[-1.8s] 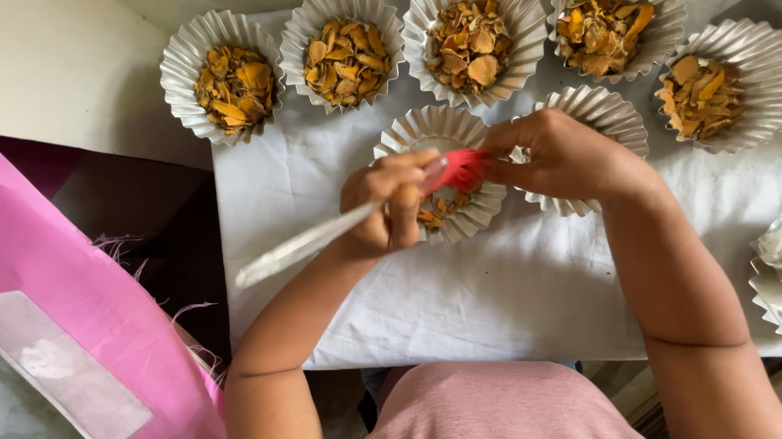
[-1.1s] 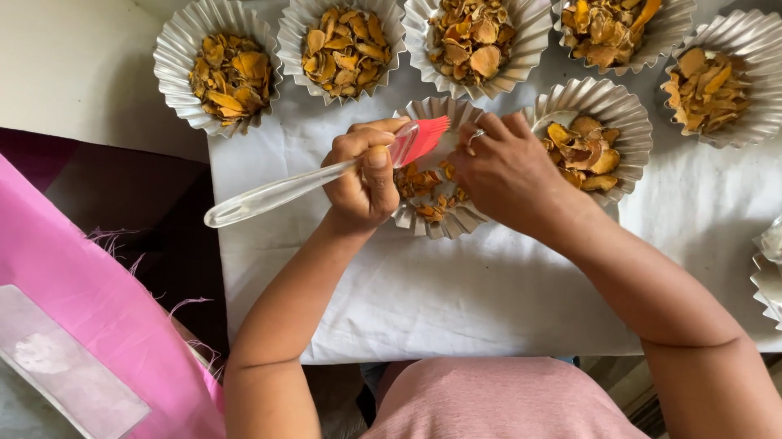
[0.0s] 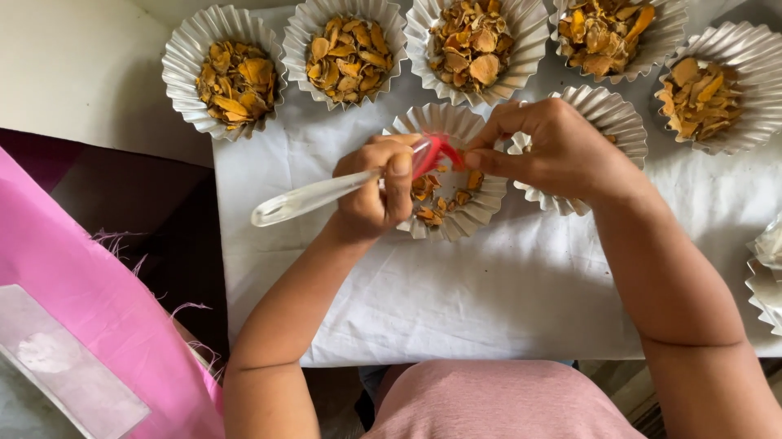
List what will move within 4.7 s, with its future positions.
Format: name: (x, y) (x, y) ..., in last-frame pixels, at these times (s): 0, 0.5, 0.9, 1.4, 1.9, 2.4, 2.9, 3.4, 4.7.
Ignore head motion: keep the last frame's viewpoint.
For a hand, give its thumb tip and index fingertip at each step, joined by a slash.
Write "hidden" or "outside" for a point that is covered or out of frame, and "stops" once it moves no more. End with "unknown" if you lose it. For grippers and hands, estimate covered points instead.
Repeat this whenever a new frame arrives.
red silicone brush with clear handle: (359, 179) (348, 172) (341, 171) (363, 196) (355, 208) (349, 183) (315, 146) (342, 204) (319, 197)
left hand: (402, 162)/(406, 152) (392, 154)/(397, 145) (384, 152)/(394, 145) (412, 174)/(415, 164) (406, 185)/(412, 168) (403, 166)/(409, 163) (361, 136)/(381, 146) (395, 179)/(406, 169) (364, 179)/(386, 166)
right hand: (468, 164)/(466, 155) (493, 168)/(501, 156) (440, 185)/(446, 178) (460, 145)/(463, 140) (455, 157)/(460, 152) (487, 139)/(483, 125) (459, 169)/(434, 149) (468, 153)/(448, 102) (466, 150)/(456, 146)

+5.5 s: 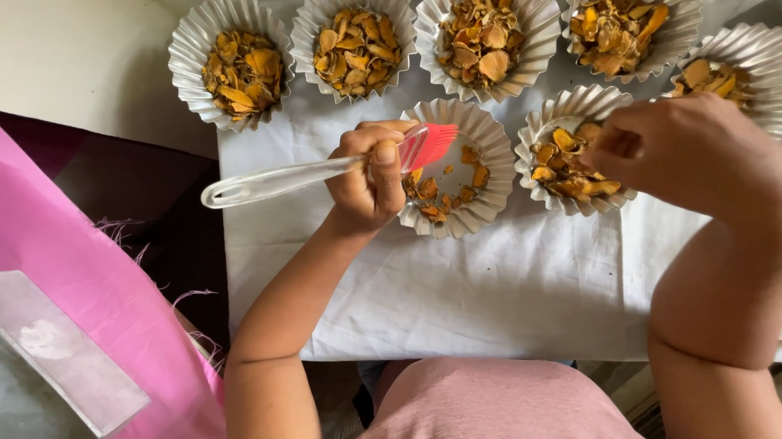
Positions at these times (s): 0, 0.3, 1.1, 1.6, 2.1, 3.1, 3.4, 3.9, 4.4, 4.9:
red silicone brush with clear handle: (336, 167) (329, 172) (353, 186) (335, 169) (326, 175) (327, 162) (322, 198) (329, 178) (319, 170) (326, 196)
left hand: (389, 149)/(394, 137) (381, 152)/(394, 144) (405, 170)/(413, 159) (384, 150)/(397, 144) (384, 155)/(397, 150) (382, 142)/(393, 142) (377, 180)/(396, 170) (381, 155)/(387, 141) (365, 146)/(380, 139) (386, 175)/(400, 164)
right hand: (586, 156)/(609, 163) (442, 194)/(442, 186) (501, 176)/(494, 179) (472, 178)/(475, 170) (462, 181)/(464, 183) (432, 184)/(437, 180) (475, 176)/(470, 171) (575, 170)/(573, 162) (444, 159)/(453, 152) (464, 173)/(463, 165)

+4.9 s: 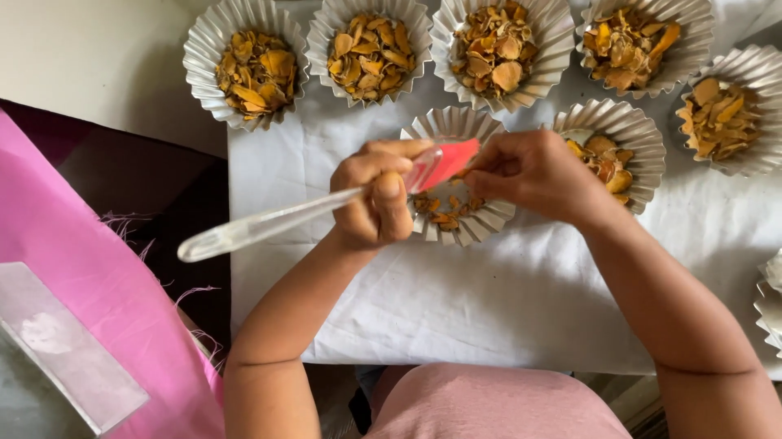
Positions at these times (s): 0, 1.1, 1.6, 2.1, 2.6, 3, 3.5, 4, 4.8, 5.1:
red silicone brush with clear handle: (337, 199) (371, 193) (370, 192) (360, 201) (338, 186) (356, 164) (352, 170) (347, 182) (332, 153) (333, 153)
left hand: (398, 180)/(411, 170) (426, 174)/(427, 158) (423, 172)/(431, 162) (414, 182)/(425, 173) (402, 173)/(404, 158) (409, 150)/(411, 144) (402, 152)/(411, 149) (406, 168)/(415, 163) (386, 140)/(397, 135) (386, 141)/(397, 136)
right hand: (471, 181)/(470, 173) (510, 192)/(516, 167) (494, 192)/(499, 188) (483, 176)/(492, 172) (484, 162)/(477, 161) (605, 176)/(616, 175) (485, 155)/(482, 157) (476, 176)/(475, 167) (571, 177)/(558, 156) (578, 169)/(626, 180)

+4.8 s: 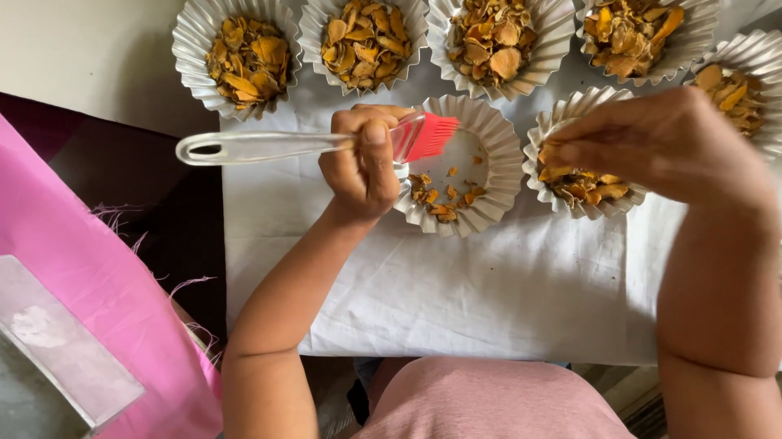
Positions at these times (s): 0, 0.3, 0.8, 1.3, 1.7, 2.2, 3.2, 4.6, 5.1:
red silicone brush with clear handle: (323, 143) (324, 144) (322, 143) (323, 144) (324, 146) (355, 159) (341, 149) (335, 154) (336, 160)
left hand: (378, 129)/(390, 124) (377, 130)/(389, 126) (375, 131)/(387, 124) (377, 132)/(388, 126) (375, 133)/(389, 133) (410, 150)/(419, 150) (391, 136)/(404, 138) (387, 141)/(398, 134) (392, 146)/(404, 141)
right hand: (567, 167)/(554, 146) (576, 160)/(624, 171) (436, 205)/(426, 190) (444, 190)/(438, 156) (452, 176)/(456, 172) (477, 187)/(476, 154) (460, 196)/(463, 182) (594, 185)/(604, 164) (463, 191)/(470, 182)

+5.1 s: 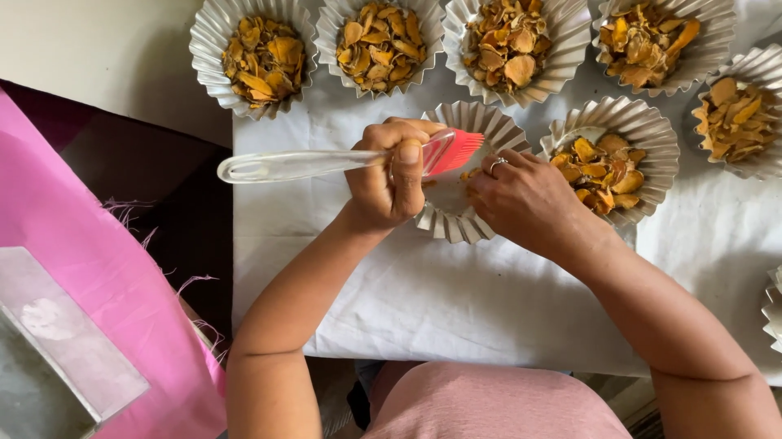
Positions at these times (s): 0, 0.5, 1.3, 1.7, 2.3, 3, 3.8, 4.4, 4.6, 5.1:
red silicone brush with clear handle: (354, 160) (385, 211) (367, 177) (368, 175) (375, 176) (365, 201) (351, 179) (329, 164) stops
left hand: (411, 147)/(423, 143) (440, 200)/(445, 184) (421, 156)/(423, 140) (422, 159)/(428, 147) (429, 159)/(434, 149) (421, 189)/(433, 176) (409, 162)/(417, 154) (382, 146)/(397, 139) (388, 145)/(399, 138) (390, 146)/(404, 139)
right hand: (475, 195)/(482, 186) (505, 179)/(494, 180) (621, 170)/(646, 198) (490, 202)/(482, 170) (476, 187)/(489, 183) (516, 176)/(512, 152) (486, 197)/(483, 188) (444, 194)/(428, 186) (465, 174)/(461, 172) (457, 184)/(465, 177)

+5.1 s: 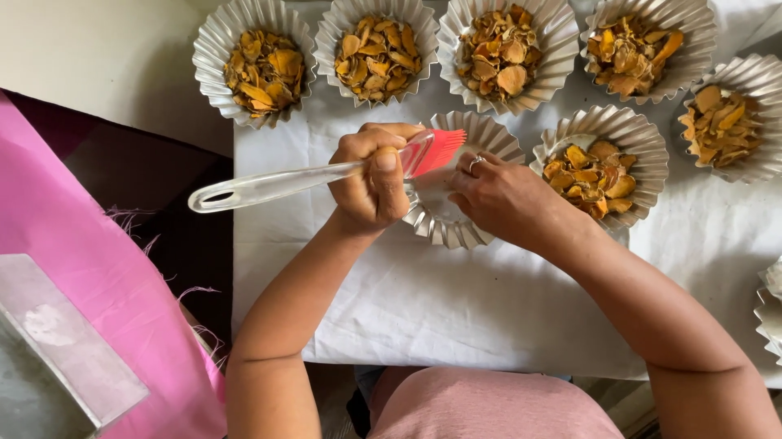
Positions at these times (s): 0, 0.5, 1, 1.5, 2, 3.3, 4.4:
red silicone brush with clear handle: (334, 172) (335, 171) (357, 186) (369, 151) (402, 128) (326, 122) (340, 147)
left hand: (387, 154)/(400, 148) (388, 155)/(399, 149) (414, 178)/(420, 171) (426, 150)/(440, 144) (446, 144)/(448, 152) (382, 115)/(398, 119) (392, 140)/(402, 133)
right hand: (452, 192)/(460, 185) (466, 190)/(466, 194) (497, 187)/(487, 173) (609, 183)/(582, 166) (599, 160)/(594, 150) (470, 192)/(463, 183) (587, 180)/(581, 171)

